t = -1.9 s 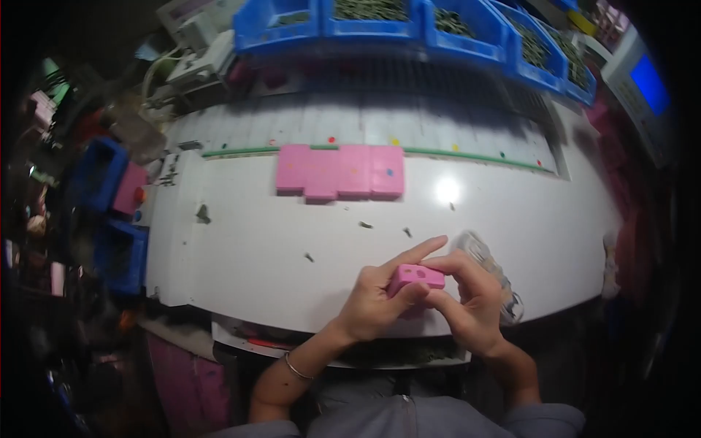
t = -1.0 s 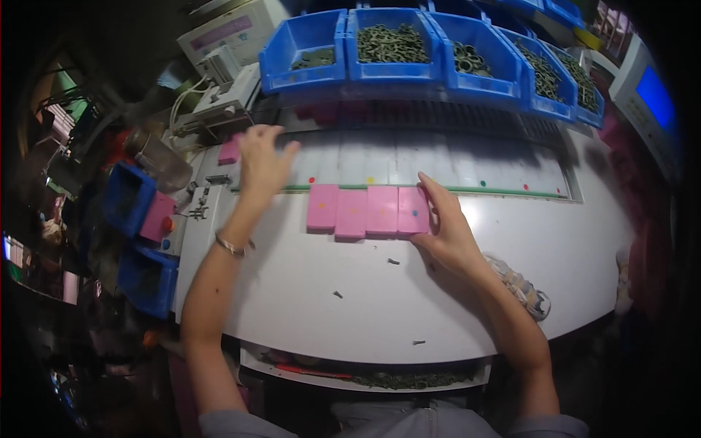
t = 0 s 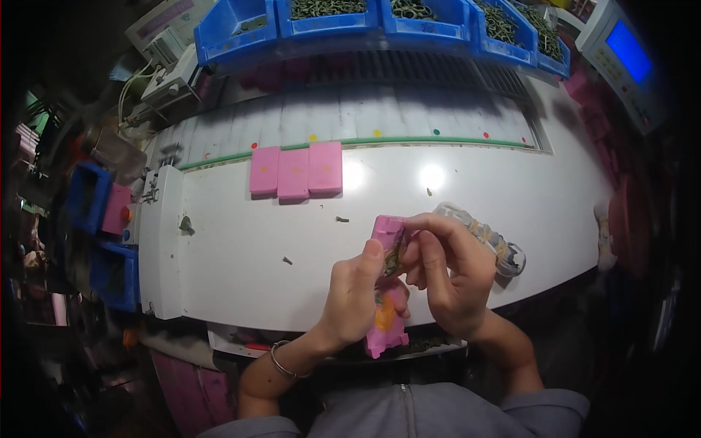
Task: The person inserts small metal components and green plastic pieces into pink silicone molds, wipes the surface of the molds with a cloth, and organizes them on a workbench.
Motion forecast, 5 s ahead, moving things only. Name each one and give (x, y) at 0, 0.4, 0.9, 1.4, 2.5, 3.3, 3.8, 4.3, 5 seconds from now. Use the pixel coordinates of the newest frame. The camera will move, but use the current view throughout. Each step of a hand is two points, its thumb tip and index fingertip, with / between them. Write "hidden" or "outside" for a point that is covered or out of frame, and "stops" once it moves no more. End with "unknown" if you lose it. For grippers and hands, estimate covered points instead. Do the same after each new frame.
pink silicone mold: (387, 283) (391, 289) (388, 291) (382, 287) (389, 312) (290, 272) (405, 294) (389, 273) (381, 275)
tied white cloth bundle: (485, 238) (485, 238) (485, 238) (485, 238) (485, 238) (485, 238) (485, 238) (426, 261) (423, 263)
green molded piece: (392, 261) (396, 271) (398, 279) (441, 276) (400, 291) hidden hidden hidden hidden
left hand: (370, 236)/(413, 262) (374, 241)/(410, 279) (369, 235)/(413, 281) (376, 234)/(434, 268) (405, 292)/(407, 281) (264, 222)/(325, 206) (396, 253)/(422, 237) (355, 229)/(374, 209) (344, 230)/(370, 211)
right hand: (419, 238)/(410, 222) (423, 248)/(418, 243) (410, 276)/(413, 274) (454, 257)/(445, 258) (431, 285)/(426, 298) (312, 201)/(307, 193) (448, 231)/(428, 212) (419, 282)/(408, 245) (422, 287)/(402, 258)

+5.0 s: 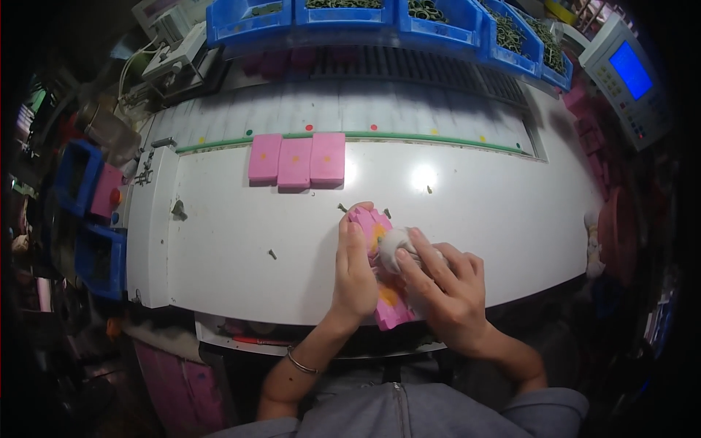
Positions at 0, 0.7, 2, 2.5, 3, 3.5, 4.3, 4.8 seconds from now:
pink silicone mold: (382, 268) (395, 260) (385, 263) (169, 105) (178, 104) hidden hidden hidden
pink silicone mold: (328, 159) (328, 159) (328, 159) (328, 159) (328, 159) (387, 209) (393, 274) (396, 274)
tied white cloth bundle: (422, 258) (434, 284) (487, 251) stops
left hand: (344, 222)/(370, 205) (378, 226)/(379, 197) (398, 258)/(402, 221) (183, 111)/(175, 111) (322, 141)/(290, 114) (392, 202)/(391, 201) (374, 226)/(412, 244) (375, 227)/(410, 260)
right hand: (419, 282)/(402, 252) (439, 307)/(418, 260) (399, 270)/(400, 242) (382, 231)/(377, 212) (387, 232)/(377, 227) (378, 247)/(410, 179) (422, 232)/(417, 217) (415, 234)/(412, 232)

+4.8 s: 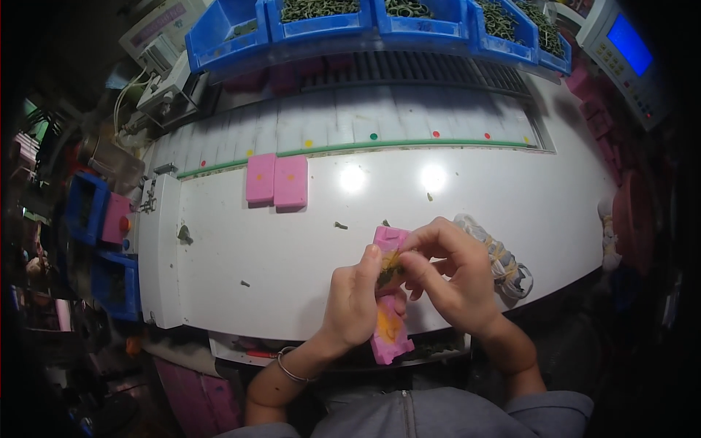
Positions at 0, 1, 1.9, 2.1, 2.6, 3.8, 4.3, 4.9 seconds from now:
pink silicone mold: (390, 293) (401, 323) (420, 325) (401, 330) (440, 330) (396, 303) (395, 307) (388, 290)
tied white cloth bundle: (496, 257) (496, 257) (496, 257) (496, 257) (496, 257) (432, 275) (428, 280) (422, 307)
green molded piece: (389, 274) (396, 283) (542, 207) (560, 194) hidden hidden hidden hidden
left hand: (369, 244)/(410, 274) (414, 300)/(412, 283) (417, 302)/(423, 287) (393, 296)/(388, 279) (358, 243)/(423, 238) (375, 249)/(399, 233) (363, 244)/(395, 224) (366, 256)/(375, 215)
right hand: (411, 249)/(409, 247) (421, 296)/(431, 280) (425, 309)/(433, 279) (566, 204)/(560, 206) (440, 319)/(441, 292) (448, 302)/(417, 260) (426, 303)/(408, 272) (430, 329)/(396, 302)

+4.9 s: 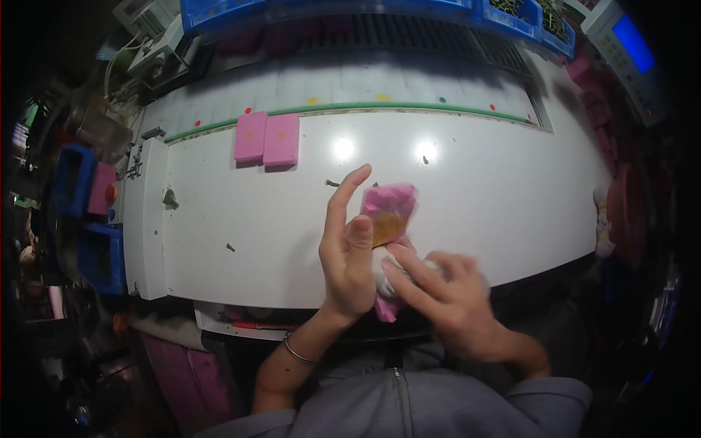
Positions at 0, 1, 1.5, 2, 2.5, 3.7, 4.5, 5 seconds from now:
pink silicone mold: (387, 243) (394, 240) (241, 177) (164, 90) (150, 98) hidden hidden hidden
pink silicone mold: (282, 140) (282, 140) (282, 140) (282, 140) (298, 140) (372, 266) (383, 303) (370, 300)
tied white cloth bundle: (416, 274) (453, 234) stops
green molded piece: hidden hidden hidden hidden hidden (373, 239) (374, 251) (382, 257)
left hand: (360, 213)/(367, 174) (412, 259)/(402, 204) (253, 163)/(292, 157) (182, 101)/(170, 101) (320, 160)/(302, 122) (345, 207)/(390, 236) (396, 272)/(394, 248) (385, 266)/(389, 250)
right hand: (424, 298)/(389, 267) (408, 259)/(409, 229) (369, 226)/(363, 188) (372, 222)/(359, 212) (364, 224)/(355, 210) (388, 222)/(389, 212) (405, 261)/(410, 242) (405, 274)/(413, 276)

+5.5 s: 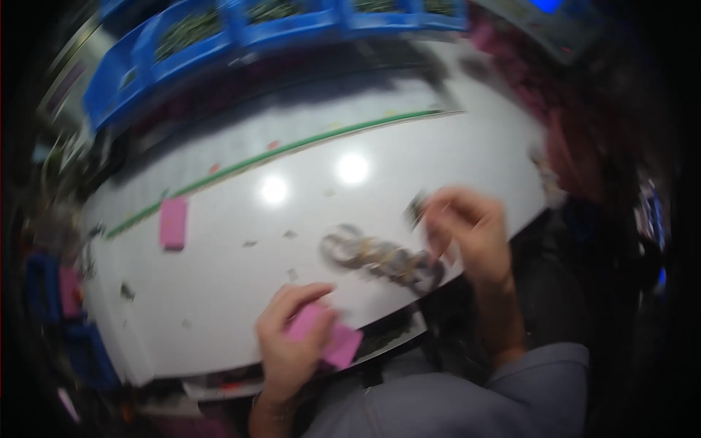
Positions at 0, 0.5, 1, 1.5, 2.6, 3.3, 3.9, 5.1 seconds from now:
pink silicone mold: (326, 335) (338, 337) (306, 329) (309, 313) (311, 306) (301, 292) (298, 301) (100, 189)
pink silicone mold: (173, 222) (173, 222) (173, 222) (173, 222) (173, 222) (173, 222) (173, 222) (193, 218)
tied white cloth bundle: (381, 256) (381, 256) (381, 256) (357, 262) (349, 278) (355, 307) (382, 266) (382, 266)
left hand: (332, 310)/(325, 292) (248, 270)/(317, 248) (265, 284)/(309, 257) (278, 267)/(310, 246) (287, 255)/(326, 254) (268, 273)/(300, 241) (321, 302)/(315, 241) (206, 220)/(176, 213)
right hand: (428, 212)/(418, 212) (365, 322)/(355, 302) (384, 267)/(368, 231) (397, 299)/(336, 265) (351, 305)/(318, 290) (381, 324)/(326, 315) (330, 300)/(317, 273) (303, 263)/(290, 247)

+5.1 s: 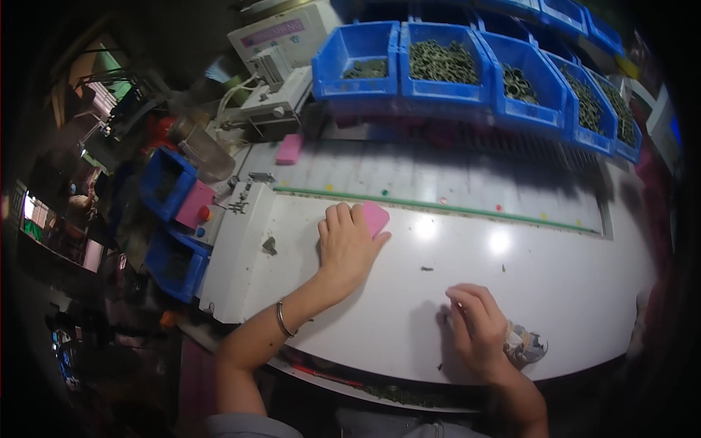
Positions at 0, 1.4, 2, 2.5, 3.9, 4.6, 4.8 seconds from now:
pink silicone mold: (369, 221) (440, 347) (442, 372) (442, 371) (487, 377) (444, 341) (443, 340)
tied white cloth bundle: (513, 339) (513, 339) (513, 339) (513, 339) (513, 339) (493, 334) (492, 331)
green molded piece: hidden (445, 332) (456, 328) (460, 333) hidden hidden hidden
left hand: (380, 230)/(356, 209) (439, 295)/(457, 340) (461, 348)/(466, 330) (457, 346)/(461, 336) (480, 379)/(488, 288) (437, 293)/(456, 283) (432, 294)/(456, 291)
right hand: (453, 308)/(454, 292) (461, 329)/(465, 325) (472, 342)/(483, 332) (468, 350)/(476, 348) (496, 312)/(475, 334) (483, 352)/(477, 318) (477, 351)/(477, 316)

